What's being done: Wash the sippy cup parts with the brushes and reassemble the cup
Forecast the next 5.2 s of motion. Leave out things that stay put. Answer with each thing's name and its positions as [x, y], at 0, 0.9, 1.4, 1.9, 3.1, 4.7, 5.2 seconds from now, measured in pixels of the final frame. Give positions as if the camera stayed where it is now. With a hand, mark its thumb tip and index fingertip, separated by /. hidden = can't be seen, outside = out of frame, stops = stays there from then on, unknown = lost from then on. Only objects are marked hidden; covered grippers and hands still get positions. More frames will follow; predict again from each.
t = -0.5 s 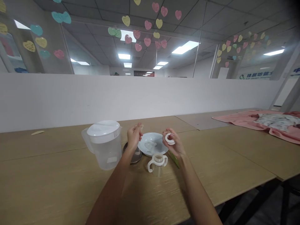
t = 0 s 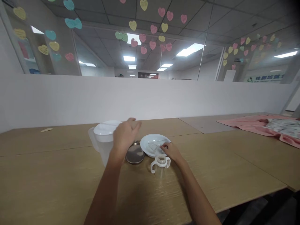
clear plastic pitcher with white lid: [106, 144] [122, 139] [118, 134] [120, 138] [109, 134] [111, 141] [111, 141]
yellow sponge brush with green handle: [179, 166] [179, 166] [179, 166] [179, 166] [179, 166] [180, 140] [179, 139]
left hand: [140, 124]/[136, 123] [116, 123]/[112, 117] [131, 126]/[126, 115] [132, 123]/[127, 112] [100, 120]/[88, 117] [147, 128]/[148, 123] unknown
right hand: [161, 147]/[162, 150] [161, 145]/[162, 150] [175, 147]/[170, 149] [166, 154]/[168, 163] [166, 153]/[167, 162] [179, 147]/[178, 146] [179, 146]/[177, 146]

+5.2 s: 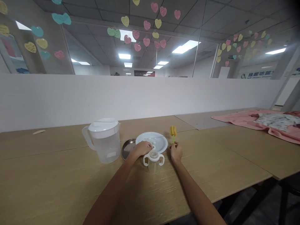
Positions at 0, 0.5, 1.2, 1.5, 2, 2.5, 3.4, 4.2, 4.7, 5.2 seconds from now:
clear silicone spout: hidden [149, 136] [141, 123] [144, 126] [141, 126] [132, 141] [130, 144] stops
yellow sponge brush with green handle: [173, 136] [172, 130] [160, 140] [159, 138] [167, 136] [164, 133] [162, 132] [157, 144] [160, 135] [160, 136]
right hand: [174, 143]/[173, 143] [174, 141]/[172, 140] [167, 145]/[169, 152] [166, 146]/[165, 146] [169, 144]/[167, 148] [169, 142]/[167, 144] [167, 143]/[166, 141] [165, 149]/[165, 149] [168, 145]/[168, 145] [167, 144]/[167, 145]

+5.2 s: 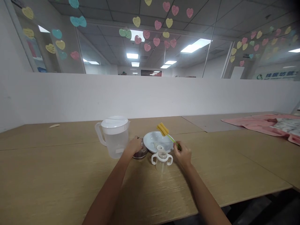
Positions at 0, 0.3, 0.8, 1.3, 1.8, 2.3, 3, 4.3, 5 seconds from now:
white screw ring: [160, 148] [160, 148] [160, 148] [160, 148] [160, 148] [160, 148] [160, 148] [159, 131] [141, 138]
small clear valve piece: hidden hidden hidden hidden [156, 131] [143, 127] [142, 149] stops
left hand: [142, 147]/[142, 142] [143, 141]/[145, 137] [154, 148]/[159, 147] [154, 146]/[158, 146] [153, 132]/[154, 132] [141, 128]/[141, 128] unknown

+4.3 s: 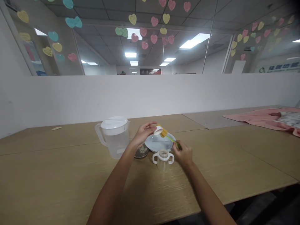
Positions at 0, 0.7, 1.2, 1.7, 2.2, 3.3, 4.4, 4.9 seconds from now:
clear sippy cup with white handles: [163, 160] [163, 160] [163, 160] [163, 160] [163, 160] [143, 134] [150, 134] [169, 157]
white screw ring: [158, 131] [141, 138] [141, 143] [143, 150] hidden [142, 150] stops
yellow sponge brush with green handle: [168, 137] [170, 134] [169, 134] [169, 134] [169, 134] [162, 138] [181, 139] [175, 139]
left hand: [157, 128]/[157, 123] [140, 141]/[142, 136] [141, 144]/[143, 140] [144, 150]/[146, 142] [164, 152]/[164, 143] [148, 135]/[151, 127] [155, 133]/[147, 121] [173, 160]/[174, 142]
right hand: [175, 144]/[175, 144] [176, 143]/[177, 143] [176, 142]/[176, 143] [176, 142]/[176, 143] [175, 142]/[176, 143] [170, 143]/[170, 144] [186, 143]/[185, 147] [174, 150]/[176, 153]

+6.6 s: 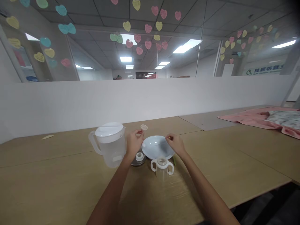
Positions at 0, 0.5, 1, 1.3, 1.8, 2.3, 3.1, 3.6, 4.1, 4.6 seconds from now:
clear silicone spout: [144, 128] [150, 144] [151, 149] [151, 151] [151, 151] [151, 151] [152, 152] [152, 151] [150, 151] [149, 152]
thin wire straw brush: [162, 141] [152, 135] [154, 133] [151, 134] [150, 140] [150, 140] [152, 142] [151, 142] [146, 143] [141, 144]
left hand: [143, 133]/[144, 132] [152, 146]/[153, 148] [153, 151]/[155, 151] [151, 153]/[154, 153] [152, 154]/[155, 153] [152, 154]/[155, 153] [151, 154]/[154, 153] [152, 154]/[155, 156] [150, 154]/[153, 153] [149, 153]/[153, 155]
right hand: [167, 139]/[165, 140] [150, 129]/[153, 138] [154, 116]/[157, 132] [144, 122]/[152, 137] [141, 128]/[149, 139] [143, 128]/[151, 139] [149, 134]/[156, 144] [148, 134]/[154, 144] [141, 147]/[145, 151] [141, 146]/[150, 153]

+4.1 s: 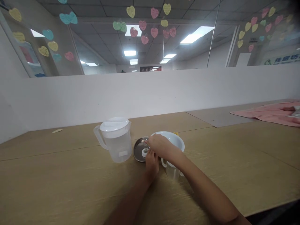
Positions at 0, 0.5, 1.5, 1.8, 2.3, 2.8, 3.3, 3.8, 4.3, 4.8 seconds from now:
clear silicone spout: [157, 147] [155, 148] [159, 148] [161, 148] [161, 149] [161, 148] [161, 150] [159, 145] [159, 145] [175, 148]
thin wire straw brush: [155, 139] [149, 140] [158, 142] [160, 131] [164, 134] [168, 140] [167, 138] [166, 140] [164, 143] [163, 147]
left hand: [156, 150]/[160, 149] [155, 149]/[160, 151] [159, 149]/[164, 151] [161, 151]/[164, 154] [161, 152]/[165, 152] [163, 151]/[165, 154] [163, 151]/[165, 154] [161, 149]/[165, 155] [160, 149]/[160, 150] [144, 150]/[145, 147]
right hand: [148, 143]/[152, 147] [148, 141]/[158, 150] [151, 133]/[154, 143] [171, 112]/[169, 120] [173, 126]/[175, 128] [172, 127]/[171, 124] [175, 132]/[174, 129] [164, 147]/[159, 146] [163, 149]/[160, 148] [171, 152]/[171, 149]

